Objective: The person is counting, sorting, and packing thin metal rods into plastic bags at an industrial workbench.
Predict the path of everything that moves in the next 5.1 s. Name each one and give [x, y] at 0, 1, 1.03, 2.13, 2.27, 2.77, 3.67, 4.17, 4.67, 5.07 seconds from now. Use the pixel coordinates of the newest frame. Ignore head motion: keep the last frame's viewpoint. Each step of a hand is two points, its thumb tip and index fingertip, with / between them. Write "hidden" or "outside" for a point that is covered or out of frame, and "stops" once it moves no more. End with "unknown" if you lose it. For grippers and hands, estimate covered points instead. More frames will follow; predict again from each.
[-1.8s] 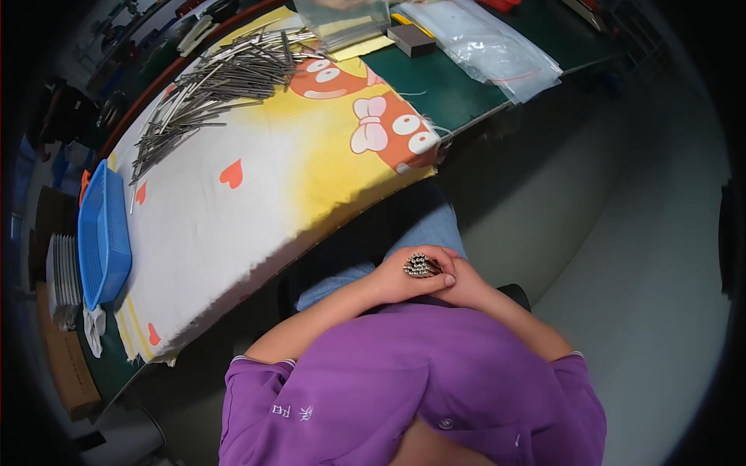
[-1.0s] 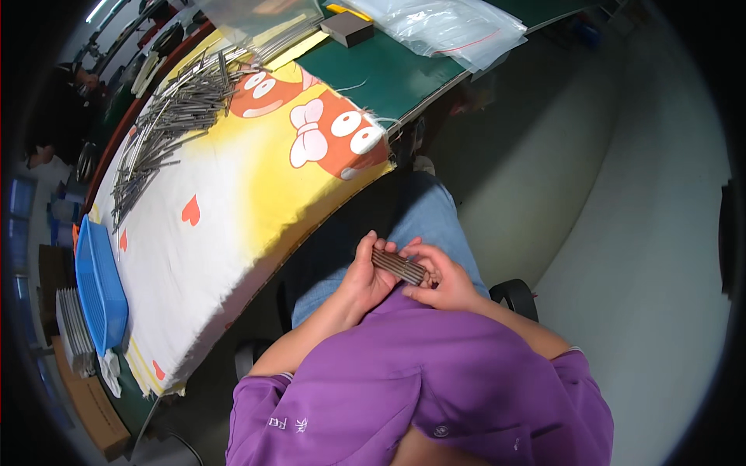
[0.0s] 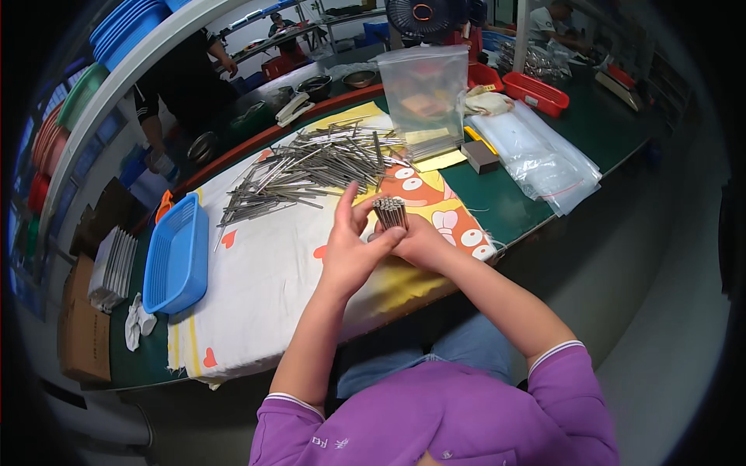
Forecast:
bundle of thin metal rods: [392, 216] [469, 368] [469, 369] [379, 211] [390, 206] [395, 195] [433, 192] [427, 195] [433, 191] [436, 191]
left hand: [398, 230]/[355, 185] [486, 380]/[486, 375] [486, 381]/[485, 375] [415, 221]/[410, 199] [402, 218]/[393, 174] [410, 232]/[411, 233] [366, 166]/[372, 155] [383, 83]/[387, 63] [392, 103]/[396, 81] [386, 107]/[390, 89]
right hand: [372, 241]/[375, 237] [463, 385]/[465, 371] [463, 385]/[465, 371] [375, 243]/[373, 226] [373, 229]/[372, 215] [373, 200]/[376, 199] [407, 182]/[407, 194] [403, 186]/[403, 197] [410, 180]/[414, 194] [413, 181]/[418, 194]

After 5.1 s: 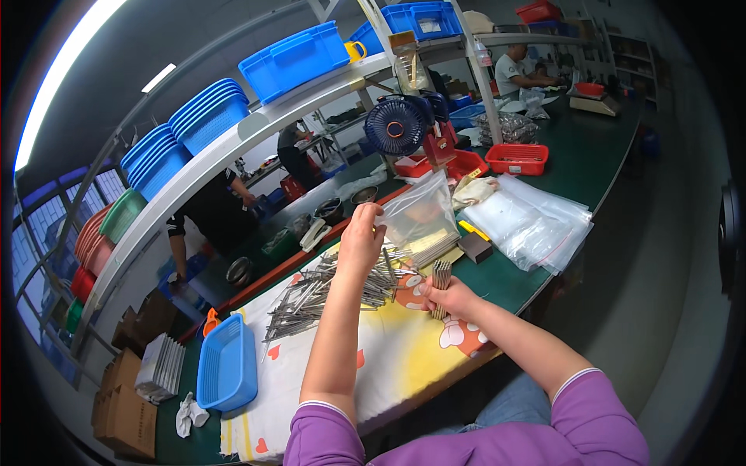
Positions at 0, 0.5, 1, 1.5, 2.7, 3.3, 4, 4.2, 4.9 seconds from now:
bundle of thin metal rods: [441, 289] [460, 274] [420, 190] [433, 186] [417, 187] hidden hidden hidden hidden
clear zip bag holding rods: [421, 221] [433, 226] [436, 232] [439, 229] [437, 233] [445, 224] [437, 231] [435, 230] [428, 211]
left hand: [384, 228]/[382, 213] [400, 233]/[401, 227] [407, 235]/[411, 221] [413, 233]/[414, 229] [404, 236]/[409, 231] [416, 231]/[415, 228] [392, 219]/[391, 214] [387, 218]/[378, 201] [235, 239]/[222, 232]
right hand: [419, 285]/[427, 295] [445, 258]/[448, 275] [392, 182]/[406, 197] [426, 203]/[435, 198] [393, 185]/[406, 195] [449, 224]/[445, 219] [417, 213]/[417, 220] [425, 213]/[426, 210] [382, 220]/[367, 202]

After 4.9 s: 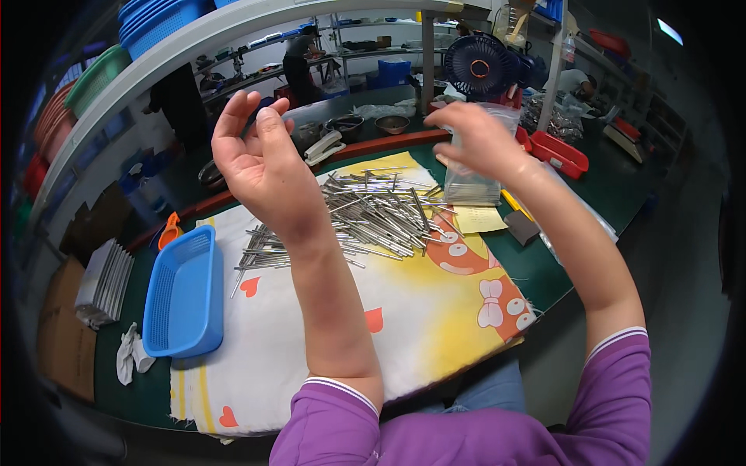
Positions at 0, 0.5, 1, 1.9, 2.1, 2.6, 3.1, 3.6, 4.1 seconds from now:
small bunch of thin metal rods: hidden hidden hidden [415, 187] [421, 191] [416, 194] [402, 195] [359, 256] [360, 252]
left hand: [270, 106]/[248, 92] [311, 98]/[290, 78] [333, 97]/[318, 74] [391, 137]/[385, 122] [396, 206]/[395, 200] [415, 210]/[414, 209] [415, 145]/[400, 121] [416, 221]/[405, 206] [460, 172]/[459, 136]
right hand: [445, 156]/[434, 129] [368, 240]/[377, 214] [370, 225]/[373, 217] [414, 194]/[416, 192] [413, 198]/[415, 188] [414, 197]/[428, 174] [393, 206]/[394, 187] [355, 270]/[352, 260] [357, 273]/[355, 262]

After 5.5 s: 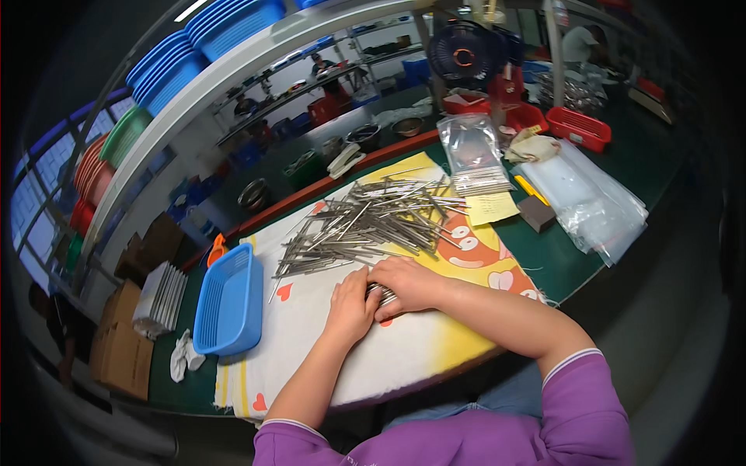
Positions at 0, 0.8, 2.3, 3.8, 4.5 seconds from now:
small grey drawer: hidden [605, 253] [636, 262] stops
green paper slip: hidden hidden [614, 253] [631, 251] [514, 271]
left hand: [377, 291]/[368, 269] [376, 296]/[361, 270] [364, 291]/[354, 272] [365, 291]/[356, 273] [482, 291]/[469, 266]
right hand: [378, 313]/[371, 282] [610, 244]/[601, 241] [620, 245]/[623, 244] [640, 242]/[642, 242] [525, 258]/[524, 249]

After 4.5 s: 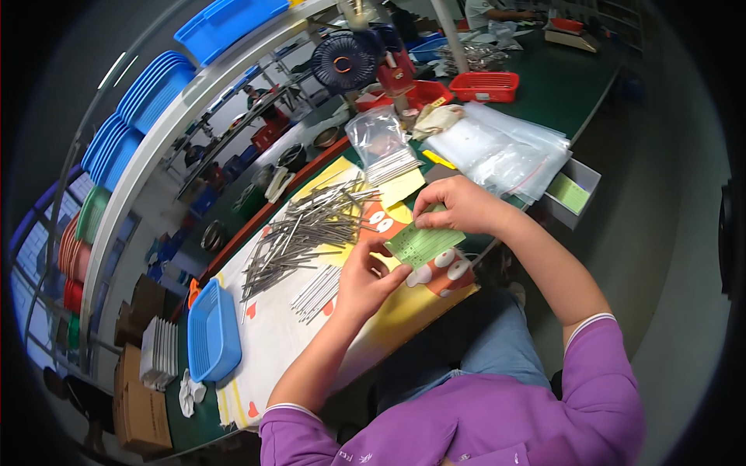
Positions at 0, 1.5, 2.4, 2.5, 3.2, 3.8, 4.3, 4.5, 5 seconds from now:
green paper slip: [424, 239] [452, 276] [465, 259] [458, 256] [400, 265] [400, 265] [400, 265] [400, 265] [406, 283]
left hand: [400, 265]/[383, 247] [405, 291]/[407, 286] [359, 291]/[365, 290] [357, 291]/[364, 291] [408, 304]/[424, 301] [393, 313]/[390, 288] [401, 327]/[398, 301] [408, 322]/[404, 294] [410, 328]/[405, 307]
right hand: [425, 224]/[424, 216] [466, 259]/[469, 256] [462, 277]/[455, 276] [458, 271]/[452, 274] [426, 313]/[422, 299] [558, 233]/[556, 231] [548, 223]/[545, 223] [544, 245]/[542, 245] [527, 400]/[486, 388]

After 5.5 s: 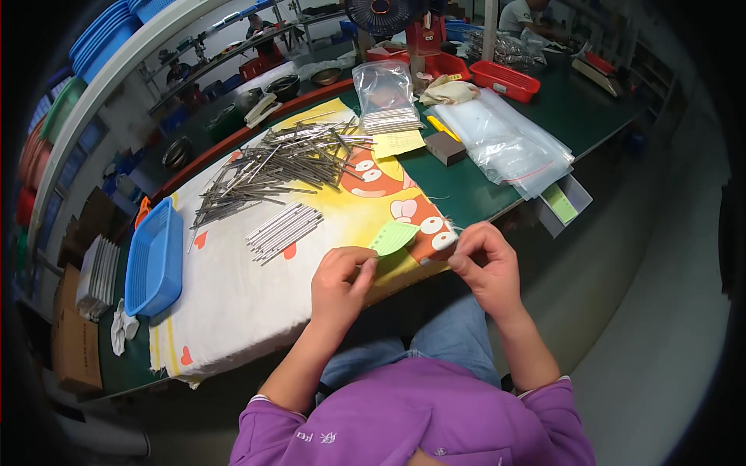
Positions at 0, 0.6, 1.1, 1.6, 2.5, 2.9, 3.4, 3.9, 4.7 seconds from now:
small grey drawer: [561, 205] [561, 205] [561, 205] [561, 205] [561, 205] [561, 205] [548, 194] hidden hidden
green paper slip: [393, 238] [392, 278] [394, 267] [328, 239] [278, 243] [281, 247] [291, 251] [295, 249] [365, 257]
green paper slip: hidden hidden [398, 299] [373, 296] [556, 195] [554, 207] hidden hidden hidden
left hand: [373, 265]/[372, 259] [381, 287]/[368, 251] [374, 274]/[372, 273] [326, 253]/[321, 245] [264, 249]/[266, 243] [271, 253]/[270, 245] [279, 257]/[278, 249] [285, 260]/[278, 259] [354, 279]/[353, 264]
right hand: [449, 264]/[457, 254] [423, 275]/[431, 267] [415, 280]/[419, 255] [393, 311]/[405, 263] [565, 190]/[572, 185] [583, 222]/[588, 220] [542, 193]/[553, 191] [556, 191]/[565, 185] [471, 198]/[471, 188]

